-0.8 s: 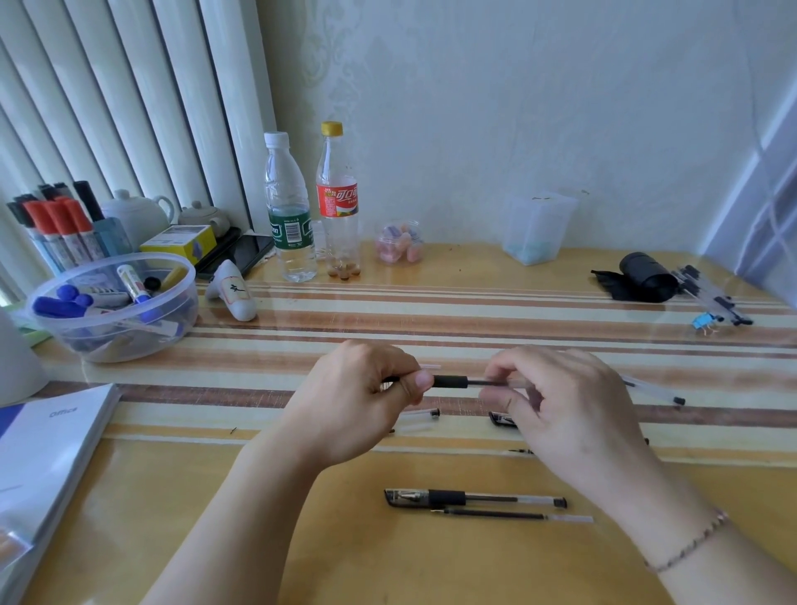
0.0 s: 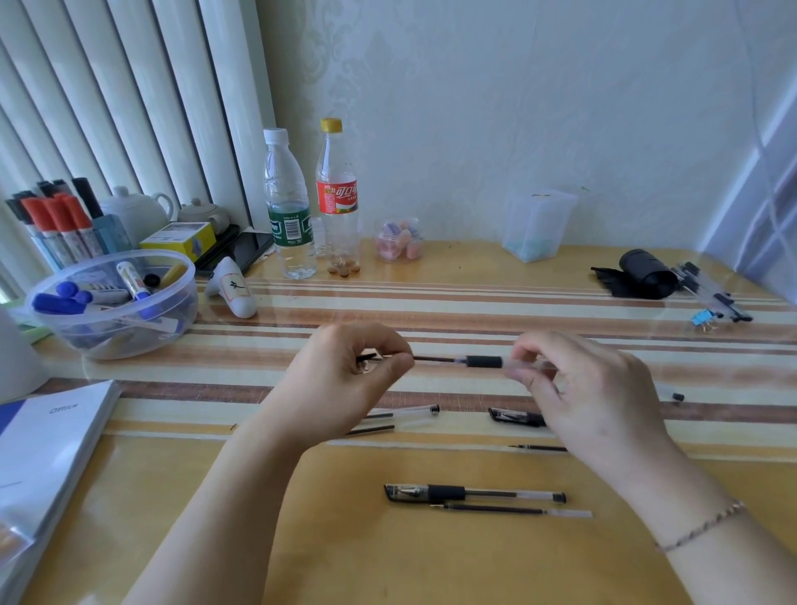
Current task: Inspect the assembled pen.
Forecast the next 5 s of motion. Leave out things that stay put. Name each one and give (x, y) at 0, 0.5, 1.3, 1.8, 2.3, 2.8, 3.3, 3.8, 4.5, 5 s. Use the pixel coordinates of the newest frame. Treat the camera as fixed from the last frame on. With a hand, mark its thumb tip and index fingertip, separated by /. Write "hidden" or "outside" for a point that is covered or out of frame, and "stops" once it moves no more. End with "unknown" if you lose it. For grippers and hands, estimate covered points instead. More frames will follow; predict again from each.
clear pen barrel with black grip: (518, 364) (519, 382) (438, 335) (429, 354) (454, 351) (537, 356) (542, 371) (533, 395) (514, 377) (512, 388)
thin black ink refill: (438, 359) (429, 364) (376, 343) stops
black ink refill with clear end: hidden hidden (363, 358) (363, 358) (381, 354) (435, 331) (439, 347) (450, 375) (472, 344) hidden
clear pen cap with black clip: (365, 362) (355, 356) hidden hidden hidden hidden hidden hidden hidden (395, 359)
left hand: (406, 356)/(410, 366) (391, 349)/(397, 352) (331, 330)/(326, 321) (330, 333)/(327, 324) (365, 343)/(368, 332) (386, 334)/(396, 337) (390, 348)/(401, 346) (405, 363)/(415, 363) (446, 345)/(436, 331) (470, 369)/(459, 362)
right hand: (514, 371)/(518, 365) (510, 379)/(478, 382) (412, 341)/(418, 346) (420, 350)/(421, 355) (460, 342)/(440, 345) (514, 360)/(509, 358) (517, 366)/(489, 346) (497, 391)/(475, 376) (491, 374)/(470, 355) (481, 386)/(464, 363)

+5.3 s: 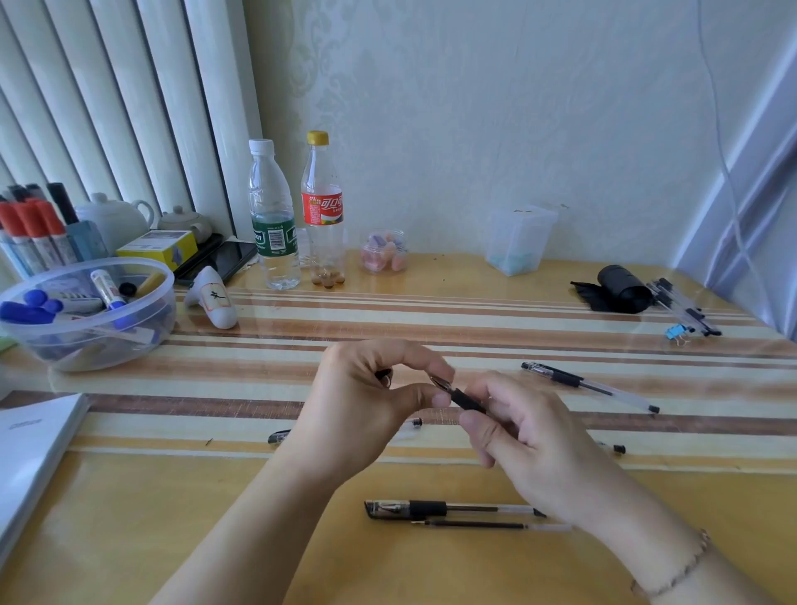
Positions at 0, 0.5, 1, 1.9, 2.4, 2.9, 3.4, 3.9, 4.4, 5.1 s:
clear pen barrel with black grip: (483, 412) (474, 388) (470, 396) (469, 400) (480, 389) (541, 346) (549, 347) (532, 352) (507, 354) (462, 377)
clear pen cap with black clip: (385, 377) (387, 377) (390, 377) (391, 378) (397, 375) (402, 373) (441, 374) (465, 385) (449, 380) (405, 353)
small metal pen nose cone: (441, 383) (445, 354) (441, 362) (439, 365) (451, 337) (468, 380) (491, 375) (474, 384) hidden hidden
left hand: (448, 393)/(452, 368) (445, 366)/(433, 355) (457, 370)/(461, 354) (459, 363)/(466, 369) (418, 375)/(436, 336) (421, 394)/(421, 346) (436, 387)/(461, 397) (455, 391)/(484, 406) (431, 384)/(466, 392) (407, 349)/(412, 366)
right hand: (458, 414)/(458, 424) (472, 384)/(454, 414) (466, 388)/(446, 416) (468, 391)/(451, 430) (482, 386)/(483, 370) (539, 344)/(508, 348) (549, 348)/(561, 310) (534, 358)/(581, 299) (499, 378)/(562, 302) (474, 384)/(484, 380)

